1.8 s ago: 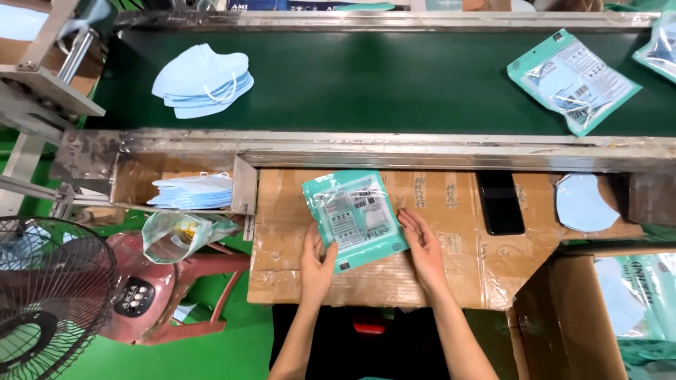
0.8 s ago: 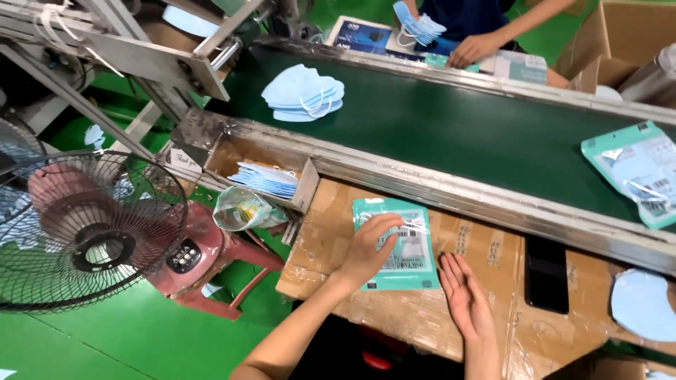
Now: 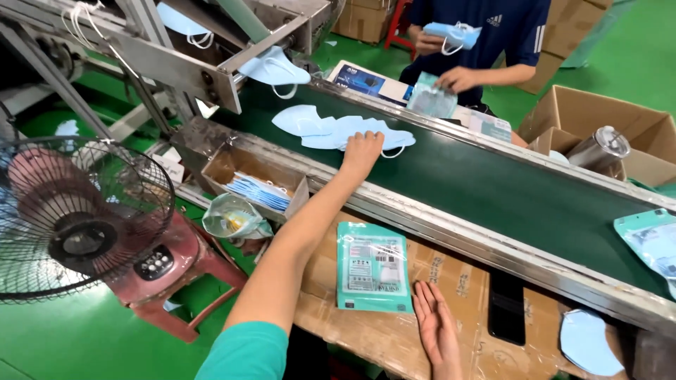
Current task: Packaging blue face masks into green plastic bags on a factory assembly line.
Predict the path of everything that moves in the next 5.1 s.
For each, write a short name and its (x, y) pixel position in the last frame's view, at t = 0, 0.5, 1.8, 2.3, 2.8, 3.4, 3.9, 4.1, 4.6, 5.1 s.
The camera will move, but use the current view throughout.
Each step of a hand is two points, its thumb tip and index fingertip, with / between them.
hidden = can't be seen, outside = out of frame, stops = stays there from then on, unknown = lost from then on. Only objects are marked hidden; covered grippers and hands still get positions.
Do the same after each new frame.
stack of blue face masks: (349, 132) (504, 334) (470, 325) (410, 305) (422, 298) (400, 307) (397, 329) (409, 322) (412, 304) (417, 299)
green plastic mask bag: (373, 267) (373, 267) (373, 267) (371, 250) (373, 248) (377, 248) (392, 259) (404, 265) (375, 261) (413, 294)
left hand: (373, 149)/(376, 138) (458, 324)/(481, 295) (379, 302)/(386, 292) (368, 299)/(379, 286) (363, 306)/(377, 289) (370, 295)/(379, 283) (389, 286)/(388, 281) (403, 318)/(405, 307) (390, 303)/(387, 292) (428, 363)/(433, 356)
right hand: (442, 303)/(432, 285) (476, 332)/(489, 314) (489, 338)/(491, 325) (431, 306)/(425, 297) (442, 301)/(437, 290) (423, 306)/(418, 297) (407, 318)/(418, 316) (420, 316)/(428, 308) (426, 322)/(431, 309) (433, 326)/(432, 320)

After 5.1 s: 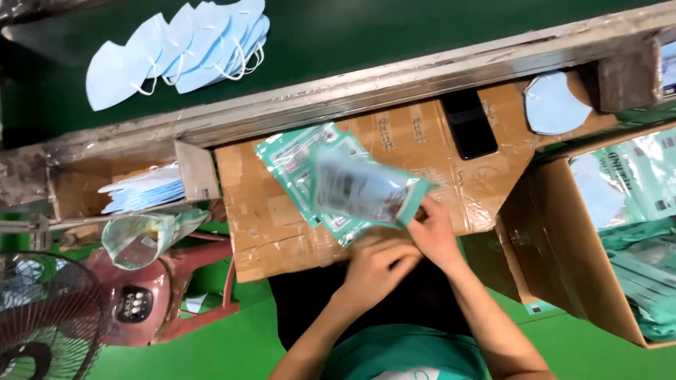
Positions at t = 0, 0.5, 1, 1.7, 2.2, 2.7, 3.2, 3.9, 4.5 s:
stack of blue face masks: (372, 193) (379, 216) (390, 233) hidden hidden hidden hidden hidden hidden
green plastic mask bag: (367, 190) (380, 214) (389, 230) (580, 50) hidden hidden hidden hidden hidden
stack of blue face masks: (185, 51) (185, 51) (185, 51) (185, 51) (322, 89) (422, 193) (429, 204) (431, 186) (381, 229)
green plastic mask bag: (333, 195) (333, 195) (333, 195) (333, 195) (333, 195) (333, 195) (333, 195) (328, 180) (324, 173)
left hand: (408, 249)/(411, 238) (352, 216)/(348, 204) (360, 216)/(359, 211) (273, 92)/(225, 53) (334, 114)/(340, 85) (413, 227)/(389, 162) (422, 230)/(406, 179) (352, 219)/(355, 210) (351, 206)/(348, 204)
right hand: (399, 208)/(396, 201) (428, 195)/(433, 177) (413, 199)/(414, 195) (554, 128)/(545, 111) (435, 184)/(450, 154) (421, 220)/(443, 168) (415, 225)/(462, 170) (450, 186)/(455, 168) (383, 214)/(390, 205)

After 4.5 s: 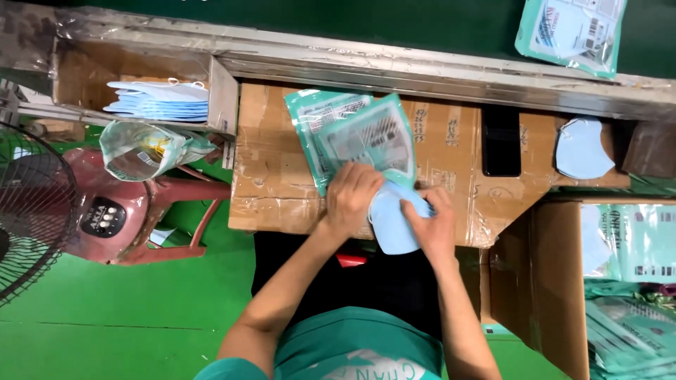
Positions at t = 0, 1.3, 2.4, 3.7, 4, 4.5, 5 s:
stack of blue face masks: (399, 216) (380, 185) (376, 228) (341, 197) (477, 172) hidden hidden
green plastic mask bag: (365, 142) (381, 186) (391, 231) (345, 194) (487, 171) hidden hidden
green plastic mask bag: (319, 114) (319, 114) (319, 114) (319, 114) (319, 114) (319, 114) (339, 129)
left hand: (383, 184)/(382, 181) (409, 234)/(413, 215) (377, 202)/(377, 194) (332, 176)/(334, 167) (362, 192)/(365, 177) (327, 178)/(308, 153) (324, 164)/(297, 138)
right hand: (405, 202)/(414, 195) (424, 203)/(429, 195) (435, 219)/(438, 222) (443, 214)/(444, 194) (529, 188)/(525, 183) (431, 154)/(427, 141) (377, 172)/(390, 137)

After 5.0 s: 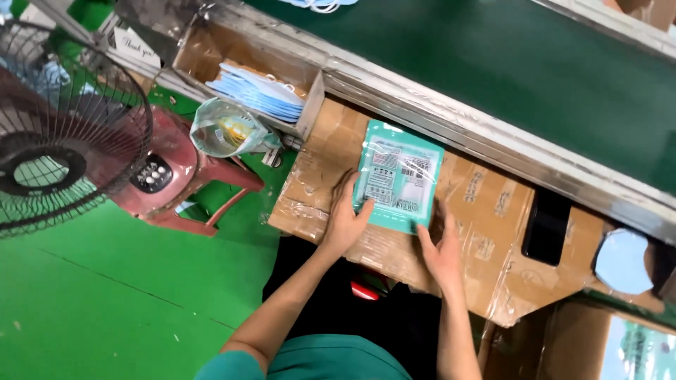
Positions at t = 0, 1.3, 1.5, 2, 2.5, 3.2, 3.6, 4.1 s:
stack of blue face masks: (320, 4) (474, 208) (503, 280) (468, 266) (468, 258) (408, 240) (411, 256) (431, 254)
green plastic mask bag: (398, 177) (388, 182) (388, 182) (388, 182) (388, 182) (395, 175) (410, 187) (438, 199)
left hand: (372, 202)/(357, 171) (462, 210)/(481, 204) (466, 271)/(485, 232) (441, 288)/(454, 230) (427, 259)/(435, 227) (386, 226)/(400, 216) (406, 222)/(412, 215) (413, 243)/(407, 219)
right hand: (416, 226)/(437, 199) (471, 244)/(517, 221) (466, 260)/(493, 244) (442, 277)/(506, 254) (479, 271)/(486, 257) (422, 237)/(424, 225) (418, 246)/(426, 246) (437, 246)/(451, 239)

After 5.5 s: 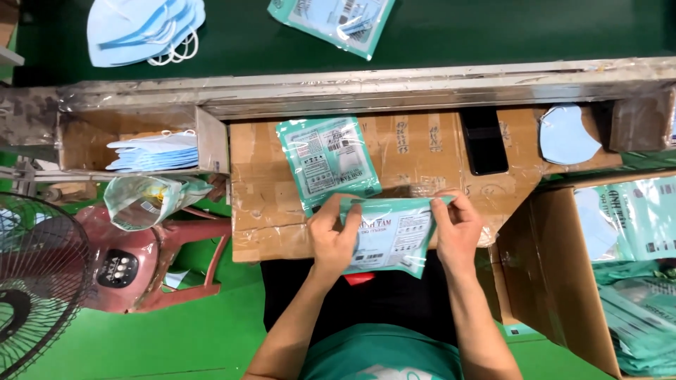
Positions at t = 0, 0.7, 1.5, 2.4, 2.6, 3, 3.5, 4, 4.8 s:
stack of blue face masks: (144, 30) (144, 30) (144, 30) (428, 203) (414, 208) (410, 203) (372, 202) (370, 220) (381, 193)
left hand: (357, 208)/(357, 203) (384, 225)/(385, 223) (263, 89)/(223, 41) (397, 227)/(379, 162) (400, 230)/(379, 172) (394, 220)/(390, 181) (329, 200)/(336, 184) (343, 190)/(345, 182) (354, 193)/(348, 185)
right hand: (433, 200)/(431, 199) (406, 233)/(409, 226) (645, 128)/(628, 129) (419, 214)/(426, 189) (403, 225)/(423, 185) (407, 222)/(429, 182) (392, 191)/(391, 178) (376, 206)/(380, 197) (391, 215)/(390, 203)

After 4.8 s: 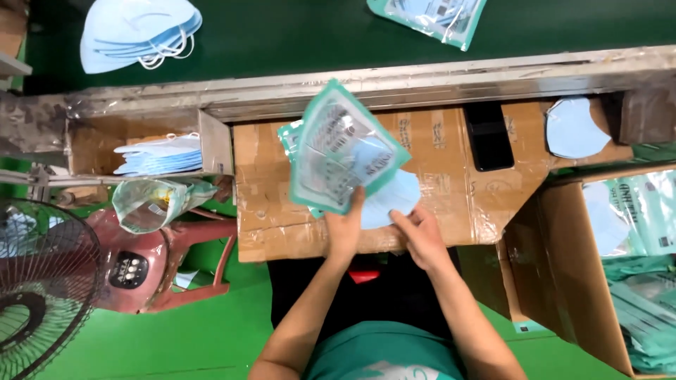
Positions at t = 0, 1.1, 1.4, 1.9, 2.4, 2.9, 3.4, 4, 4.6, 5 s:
stack of blue face masks: (382, 190) (396, 218) (405, 214) (416, 232) (421, 245) (420, 254) (392, 260) (343, 265) hidden hidden
green plastic mask bag: (343, 148) (392, 215) (406, 210) (413, 227) (410, 240) (408, 248) (389, 249) (361, 247) hidden hidden
left hand: (361, 190)/(355, 181) (390, 209)/(389, 185) (370, 197)/(373, 187) (381, 208)/(383, 200) (399, 232)/(398, 226) (409, 243)/(409, 236) (400, 238)/(393, 227) (343, 211)/(339, 208) (343, 204)/(342, 191) (331, 191)/(330, 177)
right hand: (399, 211)/(398, 200) (409, 220)/(413, 212) (443, 203)/(451, 182) (452, 199)/(454, 196) (431, 235)/(438, 229) (420, 243)/(423, 234) (406, 246)/(404, 236) (413, 228)/(415, 229) (623, 151)/(626, 146) (426, 190)/(427, 179)

